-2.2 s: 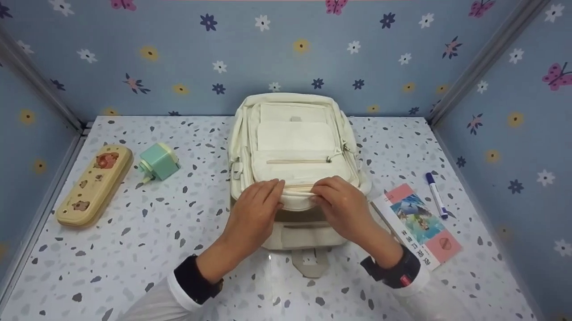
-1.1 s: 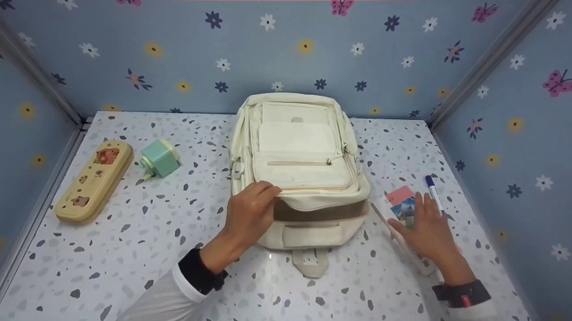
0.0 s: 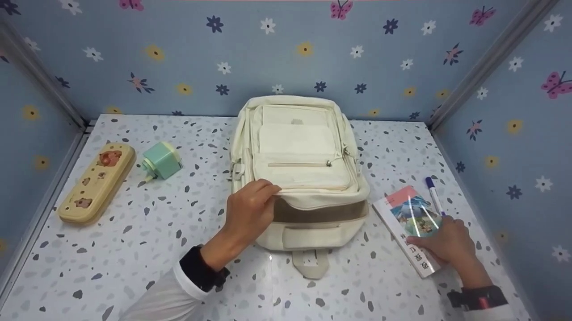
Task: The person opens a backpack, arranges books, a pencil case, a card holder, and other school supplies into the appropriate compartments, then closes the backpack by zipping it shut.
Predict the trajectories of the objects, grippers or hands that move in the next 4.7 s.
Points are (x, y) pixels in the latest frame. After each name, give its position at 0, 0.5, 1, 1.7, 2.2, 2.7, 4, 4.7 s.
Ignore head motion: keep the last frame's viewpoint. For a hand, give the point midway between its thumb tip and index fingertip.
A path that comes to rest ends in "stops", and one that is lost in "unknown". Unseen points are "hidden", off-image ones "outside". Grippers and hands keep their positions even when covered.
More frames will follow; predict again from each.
pink and white illustrated book: (415, 228) (418, 229) (424, 227) (370, 243) (323, 223) (311, 210) hidden hidden
left hand: (268, 187) (267, 185) (270, 175) (271, 163) (271, 164) (273, 168) (270, 178) (269, 189)
right hand: (420, 227) (430, 215) (437, 211) (369, 216) (336, 200) (324, 178) (317, 183) (361, 198)

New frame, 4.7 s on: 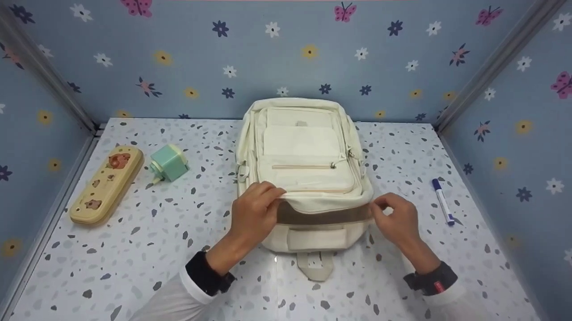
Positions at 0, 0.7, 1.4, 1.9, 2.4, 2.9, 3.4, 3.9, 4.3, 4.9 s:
cream backpack: (303, 171) (300, 173) (299, 173) (299, 173) (299, 173) (299, 173) (299, 173) (297, 174) (292, 175) (290, 177)
left hand: (274, 191) (270, 216) (263, 220) (261, 222) (260, 223) (261, 223) (260, 225) (250, 226) (237, 224) (227, 221)
right hand: (366, 200) (372, 178) (368, 174) (367, 175) (367, 176) (368, 176) (367, 176) (363, 166) (353, 160) (350, 164)

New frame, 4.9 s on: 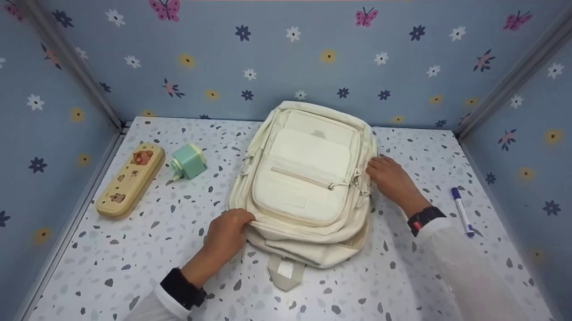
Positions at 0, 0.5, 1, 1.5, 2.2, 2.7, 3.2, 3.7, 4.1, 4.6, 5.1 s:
cream backpack: (305, 179) (310, 181) (312, 183) (313, 183) (314, 181) (318, 175) (321, 172) stops
left hand: (242, 220) (256, 225) (276, 239) (260, 231) (252, 204) (254, 182) (254, 171) (262, 185) (299, 227) (325, 230) (327, 226)
right hand: (366, 169) (369, 180) (368, 192) (369, 206) (359, 222) (349, 222) (344, 220) (347, 214) (349, 210) stops

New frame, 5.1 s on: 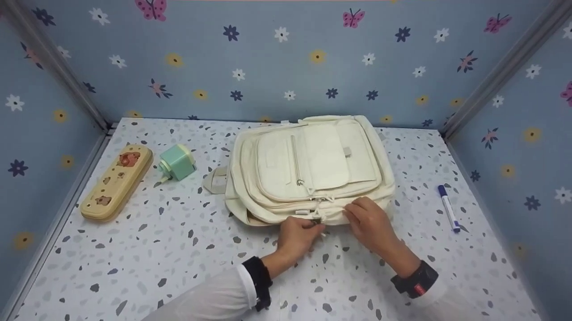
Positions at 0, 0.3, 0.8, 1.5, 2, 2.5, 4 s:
left hand: (317, 225) (312, 228) (285, 234) (228, 218) (222, 219) (250, 246) (299, 260)
right hand: (338, 206) (339, 207) (340, 211) (345, 218) (352, 213) (364, 202) (328, 222)

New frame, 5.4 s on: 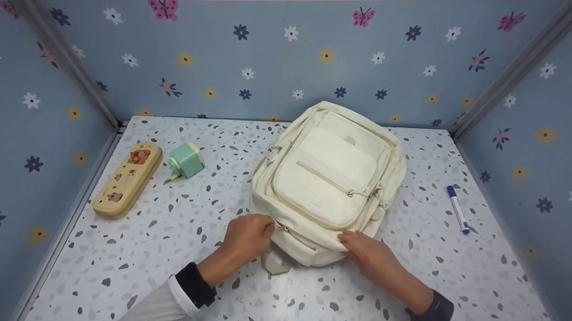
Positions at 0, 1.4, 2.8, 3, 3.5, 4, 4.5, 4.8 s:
left hand: (266, 226) (245, 233) (262, 221) (257, 211) (247, 189) (247, 171) (272, 173) (312, 218)
right hand: (335, 241) (369, 223) (320, 229) stops

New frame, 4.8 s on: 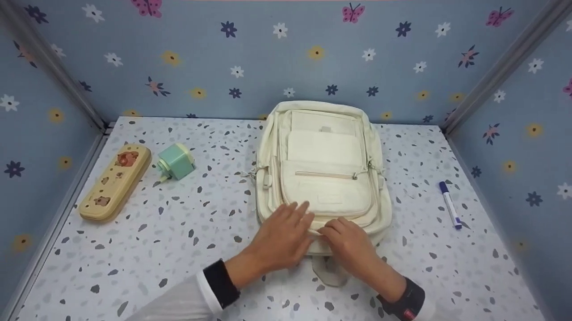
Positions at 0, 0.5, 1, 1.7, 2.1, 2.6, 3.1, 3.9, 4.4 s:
cream backpack: (323, 174) (322, 174) (319, 178) (311, 180) (310, 179) (313, 178) (313, 179) (315, 180) (315, 174)
left hand: (305, 218) (294, 236) (282, 236) (255, 227) (250, 221) (240, 204) (268, 225) (266, 235) (247, 211)
right hand: (316, 229) (317, 235) (342, 220) (377, 175) (372, 177) (372, 188) (370, 196) (364, 214) (349, 220)

